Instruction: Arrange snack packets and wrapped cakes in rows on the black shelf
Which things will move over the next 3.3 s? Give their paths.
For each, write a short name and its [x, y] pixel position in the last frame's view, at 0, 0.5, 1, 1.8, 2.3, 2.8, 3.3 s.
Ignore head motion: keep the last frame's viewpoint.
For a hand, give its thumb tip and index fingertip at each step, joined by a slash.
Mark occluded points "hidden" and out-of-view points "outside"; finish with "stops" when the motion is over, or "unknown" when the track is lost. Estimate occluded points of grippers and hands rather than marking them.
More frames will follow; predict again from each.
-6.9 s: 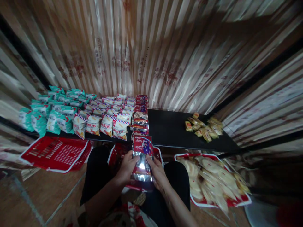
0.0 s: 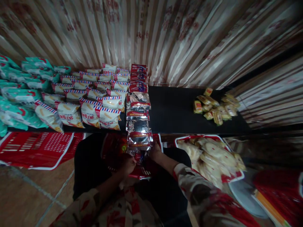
red and silver foil snack packet: hidden hidden [149, 176] [149, 138] [176, 139] [151, 145] [145, 138]
right hand: [142, 149]/[146, 149] [146, 165]/[150, 164] [160, 186]/[149, 157] [158, 150]/[159, 143] [167, 164]/[158, 151] [156, 143]/[153, 144] [153, 144]/[151, 140]

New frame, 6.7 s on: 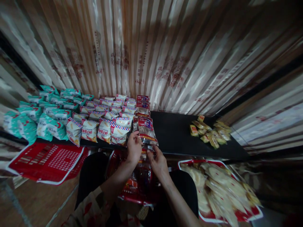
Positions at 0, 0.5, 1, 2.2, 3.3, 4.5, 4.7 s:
red and silver foil snack packet: hidden hidden hidden hidden hidden [148, 178] [149, 172]
left hand: [138, 139]/[138, 132] [135, 142]/[136, 138] [135, 144]/[135, 139] [131, 180]/[134, 180] unknown

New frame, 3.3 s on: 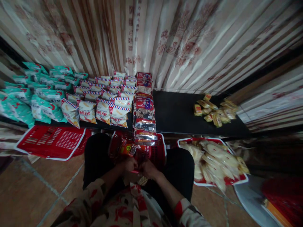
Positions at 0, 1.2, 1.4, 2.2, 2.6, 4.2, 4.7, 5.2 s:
red and silver foil snack packet: hidden [149, 156] [150, 151] [158, 108] [149, 101] [146, 101] stops
right hand: [140, 175]/[138, 174] [169, 141]/[162, 133] [165, 149]/[158, 143] [165, 108]/[166, 108] [153, 101]/[155, 98] [167, 142]/[168, 140] [133, 159]/[131, 160] [128, 171]/[127, 168]

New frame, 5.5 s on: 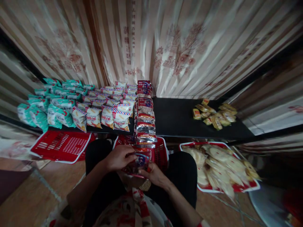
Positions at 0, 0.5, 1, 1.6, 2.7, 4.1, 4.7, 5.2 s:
red and silver foil snack packet: [140, 163] [149, 142] [162, 110] [150, 94] [146, 98] [147, 100] [148, 101] [164, 114]
left hand: [136, 156]/[135, 159] [140, 130]/[138, 118] [152, 125]/[154, 113] [151, 113]/[152, 104] [153, 121]/[151, 111] [151, 109]/[151, 103] [152, 101]/[150, 102] [152, 99]/[149, 97]
right hand: [139, 172]/[139, 174] [154, 153]/[150, 152] [164, 116]/[165, 115] [152, 98]/[154, 97] [148, 98]/[148, 96] [153, 109]/[155, 106] [155, 107]/[154, 106] unknown

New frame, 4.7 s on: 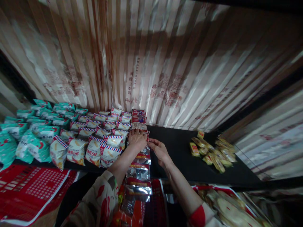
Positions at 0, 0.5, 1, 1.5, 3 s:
red and silver foil snack packet: [141, 134] [158, 153] [143, 133] [141, 132] [139, 128]
left hand: [146, 134]/[143, 135] [145, 133]/[143, 130] [143, 142]/[142, 135] [140, 143]/[139, 138] [139, 145]/[137, 138]

